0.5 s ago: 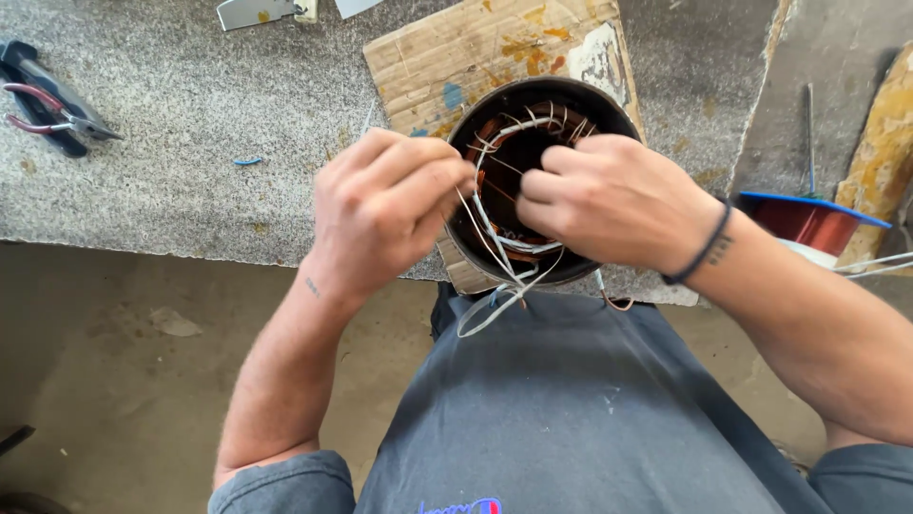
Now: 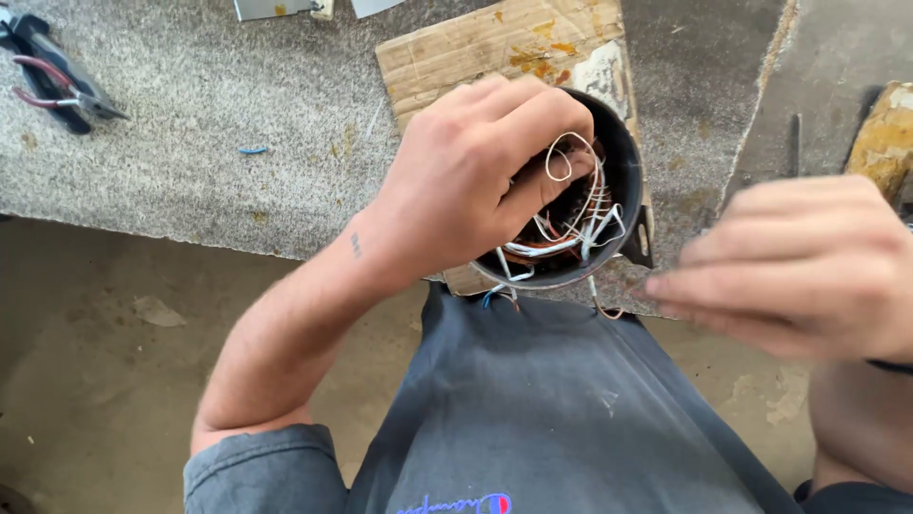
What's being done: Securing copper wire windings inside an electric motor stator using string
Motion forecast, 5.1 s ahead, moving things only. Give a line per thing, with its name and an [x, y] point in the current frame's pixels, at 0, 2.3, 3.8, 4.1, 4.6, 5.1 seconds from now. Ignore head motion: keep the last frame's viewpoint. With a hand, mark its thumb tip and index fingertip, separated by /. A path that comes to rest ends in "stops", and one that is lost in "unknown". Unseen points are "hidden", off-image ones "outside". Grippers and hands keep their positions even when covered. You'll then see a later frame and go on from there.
motor stator with copper windings: [556, 193] [656, 167] [525, 187] [533, 186] [534, 191] [531, 194]
white string: [568, 178] [545, 209] [372, 191] [385, 197] [384, 212] [394, 217]
copper wire lacing needle: hidden hidden [430, 137] [416, 125] [414, 146] [415, 126]
right hand: [659, 303]/[641, 285] [610, 250]/[608, 225] [487, 147]/[488, 149] [490, 150]/[500, 150] [500, 159]/[516, 158] [508, 158]/[517, 151]

